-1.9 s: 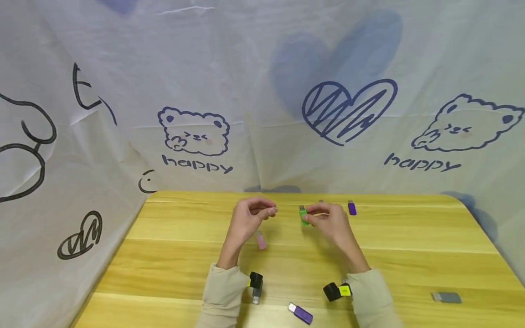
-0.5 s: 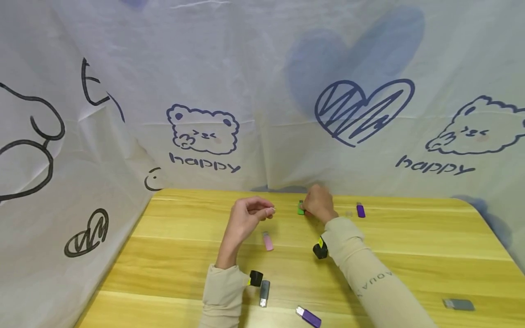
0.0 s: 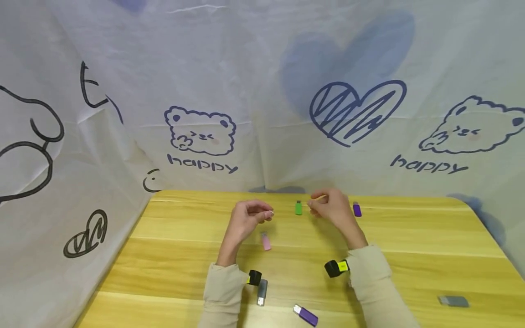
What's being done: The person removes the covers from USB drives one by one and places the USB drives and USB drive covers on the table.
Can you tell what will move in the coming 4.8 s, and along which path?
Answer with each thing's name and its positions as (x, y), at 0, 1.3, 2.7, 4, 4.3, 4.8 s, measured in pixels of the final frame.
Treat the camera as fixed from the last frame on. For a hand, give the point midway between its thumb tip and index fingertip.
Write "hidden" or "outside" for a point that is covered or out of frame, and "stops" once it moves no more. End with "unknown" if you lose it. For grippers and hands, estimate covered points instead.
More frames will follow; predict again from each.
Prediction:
clear USB cover: (272, 213) (286, 208) stops
left hand: (270, 210) (284, 204) (280, 201) (272, 207) stops
right hand: (305, 199) (376, 223) (385, 226) (390, 259) (420, 287) (432, 293)

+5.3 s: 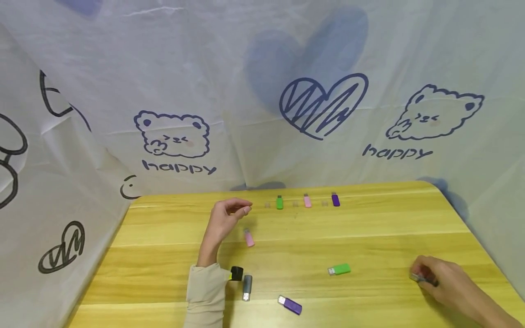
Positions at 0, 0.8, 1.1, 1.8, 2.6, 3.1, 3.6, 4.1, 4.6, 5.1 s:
gray USB drive: (425, 279) (349, 224) (319, 209) (294, 216) (289, 216) (287, 217) (301, 215) (335, 205) (358, 195) (355, 200)
clear USB cover: (414, 276) (341, 223) (313, 207) (289, 213) (284, 212) (283, 213) (254, 203) stops
left hand: (249, 204) (259, 206) (263, 207) (274, 209) (281, 211) (279, 211) (251, 202) stops
right hand: (404, 273) (337, 222) (311, 209) (290, 213) (286, 215) (285, 216) (299, 211) (328, 198) (350, 190) (349, 194)

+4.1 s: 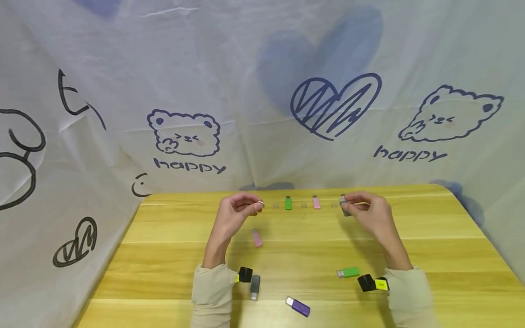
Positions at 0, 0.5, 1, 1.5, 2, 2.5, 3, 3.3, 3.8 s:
gray USB drive: (345, 207) (368, 197) (365, 202) stops
clear USB cover: (262, 203) (261, 204) (262, 205) (264, 206) (278, 209) (321, 203) (353, 198) (356, 203) (356, 203)
left hand: (259, 202) (259, 202) (260, 203) (261, 203) (277, 208) (317, 202) (347, 196) (351, 198) (353, 200)
right hand: (338, 199) (360, 192) (359, 196) (361, 195) (375, 199) (387, 204) (406, 205) (413, 207) (414, 208)

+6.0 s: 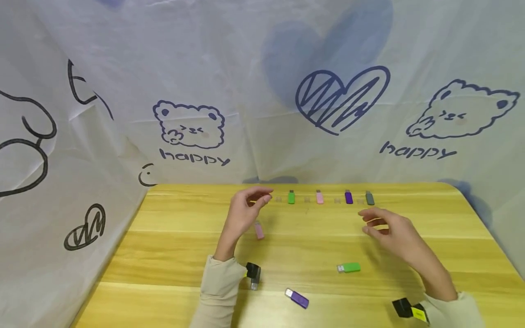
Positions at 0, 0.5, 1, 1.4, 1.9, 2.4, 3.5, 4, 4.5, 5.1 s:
green USB drive: (350, 267) (350, 267) (349, 268) (350, 268) (338, 239) (308, 207) (292, 206) (290, 207) (289, 207) (295, 207)
clear USB cover: (340, 268) (340, 268) (341, 269) (342, 268) (328, 237) (302, 204) (288, 203) (285, 204) (283, 204) (258, 193)
left hand: (270, 192) (266, 194) (266, 195) (268, 196) (273, 198) (278, 199) (285, 200) (283, 201) (280, 201) (256, 192)
right hand: (354, 219) (335, 258) (336, 267) (338, 266) (325, 237) (303, 205) (290, 205) (288, 206) (288, 207) (294, 206)

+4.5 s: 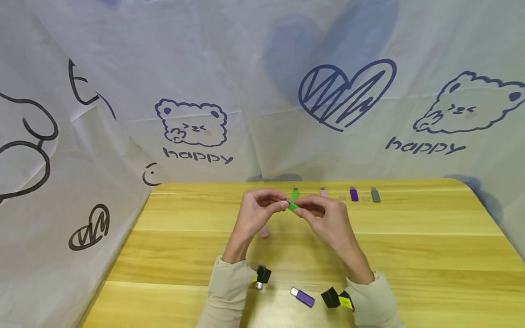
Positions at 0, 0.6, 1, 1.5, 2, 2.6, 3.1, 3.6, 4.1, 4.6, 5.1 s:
clear USB cover: (287, 202) (262, 191) (260, 194) (261, 196) (262, 198) (272, 206) (282, 213) stops
left hand: (284, 200) (259, 190) (258, 191) (259, 193) (260, 196) (272, 204) (279, 208) (282, 211) (280, 208) (260, 193) (251, 195)
right hand: (292, 205) (299, 204) (298, 203) (294, 208) (292, 210) (306, 213) (330, 208) (343, 207) (345, 207) (343, 206) (318, 210)

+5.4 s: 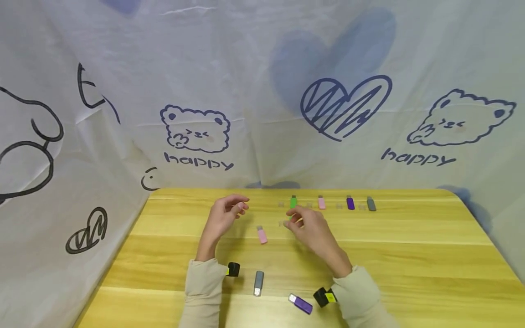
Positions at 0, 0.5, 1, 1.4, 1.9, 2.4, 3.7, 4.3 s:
pink USB drive: (262, 235) (262, 235) (258, 232) (256, 234) (269, 226) (300, 221) (299, 217) (298, 217)
left hand: (245, 200) (238, 201) (237, 199) (236, 199) (242, 199) (258, 201) (291, 208) (291, 209)
right hand: (283, 217) (260, 222) (258, 231) (257, 232) (265, 223) (293, 216) stops

